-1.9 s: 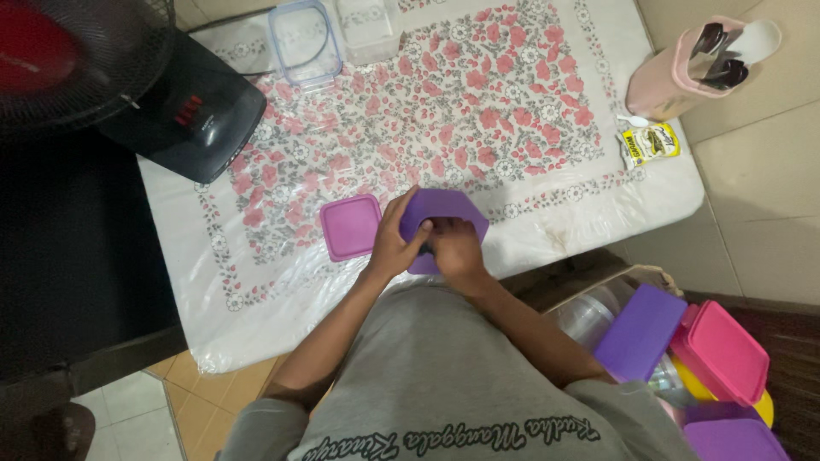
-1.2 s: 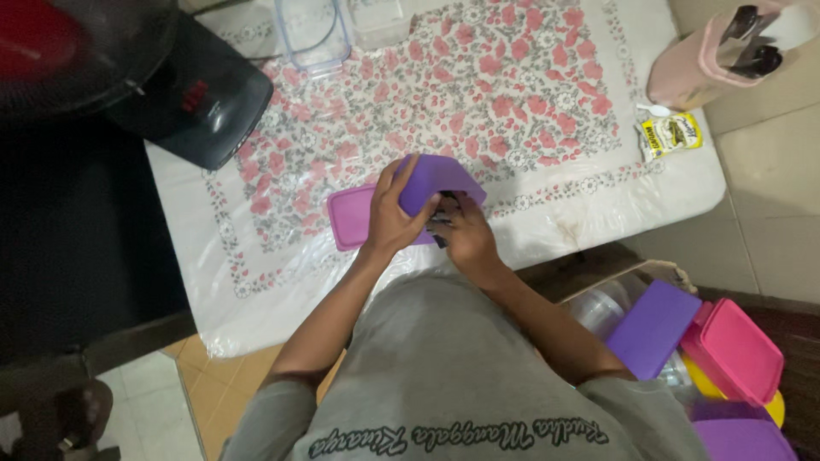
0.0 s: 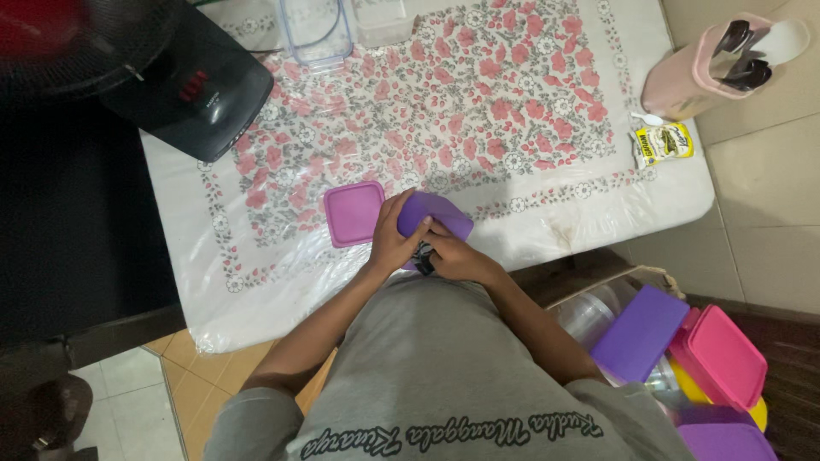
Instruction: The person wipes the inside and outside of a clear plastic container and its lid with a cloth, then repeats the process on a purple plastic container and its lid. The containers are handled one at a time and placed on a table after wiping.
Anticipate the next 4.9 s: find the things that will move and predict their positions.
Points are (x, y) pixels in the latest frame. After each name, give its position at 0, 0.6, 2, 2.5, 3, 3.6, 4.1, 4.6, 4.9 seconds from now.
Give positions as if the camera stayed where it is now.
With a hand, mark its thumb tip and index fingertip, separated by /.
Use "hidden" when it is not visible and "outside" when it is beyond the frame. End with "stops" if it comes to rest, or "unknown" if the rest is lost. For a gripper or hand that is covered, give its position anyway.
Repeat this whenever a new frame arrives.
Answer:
purple plastic container: (433, 223) (438, 213) (425, 204) (417, 234) (428, 200) (411, 206) (417, 202) (408, 210) (405, 218)
dark striped cloth: (424, 256) (431, 236) (452, 240) (434, 212) (476, 197) (461, 201) (470, 210) (445, 211) (438, 211)
left hand: (427, 220)/(410, 190) (431, 206)/(413, 178) (416, 199)/(396, 167) (433, 243)/(415, 185) (405, 209)/(385, 172) (391, 191)/(396, 202) (372, 205)/(366, 179) (374, 189)/(392, 188) (373, 192)/(395, 195)
right hand: (435, 255)/(408, 228) (423, 237)/(424, 214) (454, 241)/(447, 234) (431, 231)/(439, 192) (491, 196)/(464, 188) (454, 216)/(468, 179) (480, 198)/(460, 190) (442, 223)/(455, 188) (427, 220)/(437, 183)

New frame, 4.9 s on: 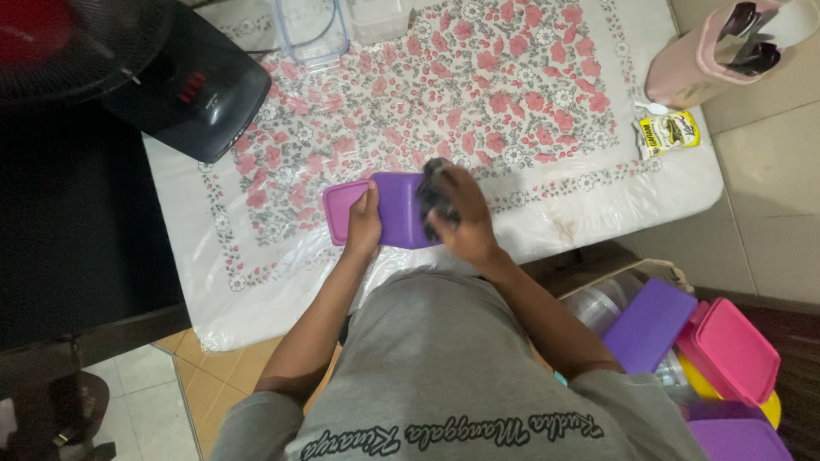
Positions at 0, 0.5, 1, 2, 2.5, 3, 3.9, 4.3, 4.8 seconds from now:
purple plastic container: (404, 209) (396, 188) (436, 183) (424, 146) stops
pink square lid: (343, 211) (343, 211) (343, 211) (357, 202) (363, 203) (376, 220) (387, 234) (399, 215) (404, 229)
dark striped cloth: (436, 200) (444, 208) (474, 236) (460, 225) (414, 246) (451, 227) (430, 244) (423, 253) (420, 212)
left hand: (372, 183)/(393, 185) (350, 174)/(374, 172) (434, 197)/(421, 199) (360, 214)/(327, 194) (355, 212)/(351, 202) (394, 250)/(365, 215) (372, 229)/(355, 208) (370, 206)/(368, 198) (393, 213)/(398, 196)
right hand: (425, 210)/(435, 171) (437, 214)/(448, 187) (481, 198)/(460, 200) (445, 222)/(451, 206) (402, 238)/(401, 231) (438, 219)/(452, 199) (414, 229)/(423, 212) (421, 255)/(411, 234) (409, 216)/(424, 181)

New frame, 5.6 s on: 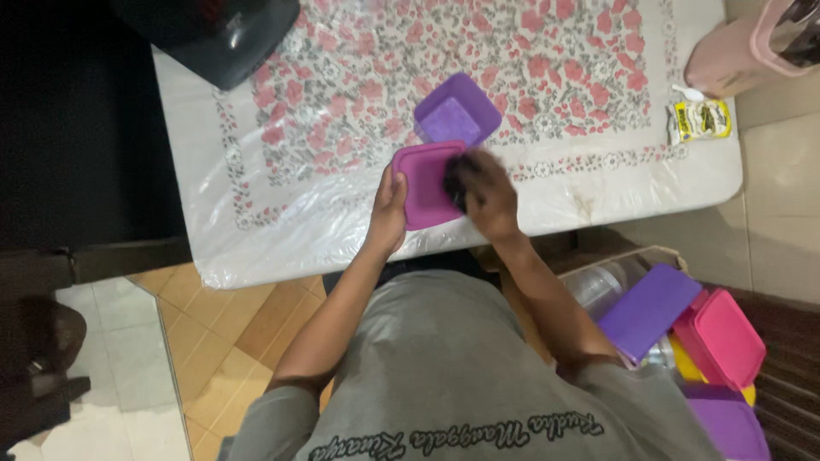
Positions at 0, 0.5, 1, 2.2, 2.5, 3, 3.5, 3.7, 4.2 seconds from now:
purple plastic container: (456, 113) (456, 113) (456, 113) (468, 113) (471, 95) (461, 35) outside outside outside
pink square lid: (429, 184) (420, 191) (408, 198) (377, 161) (372, 156) stops
dark striped cloth: (460, 182) (463, 196) (439, 240) (497, 200) stops
left hand: (400, 173)/(410, 157) (393, 176)/(402, 162) (384, 183)/(391, 172) (389, 176)/(359, 139) (441, 139)/(420, 106) (447, 79)/(424, 49) outside outside (354, 46)/(340, 34)
right hand: (473, 188)/(461, 168) (457, 206)/(441, 198) (448, 243)/(438, 237) (457, 159)/(480, 135) (480, 121)/(504, 101) (472, 71)/(489, 52) outside outside (412, 76)/(414, 76)

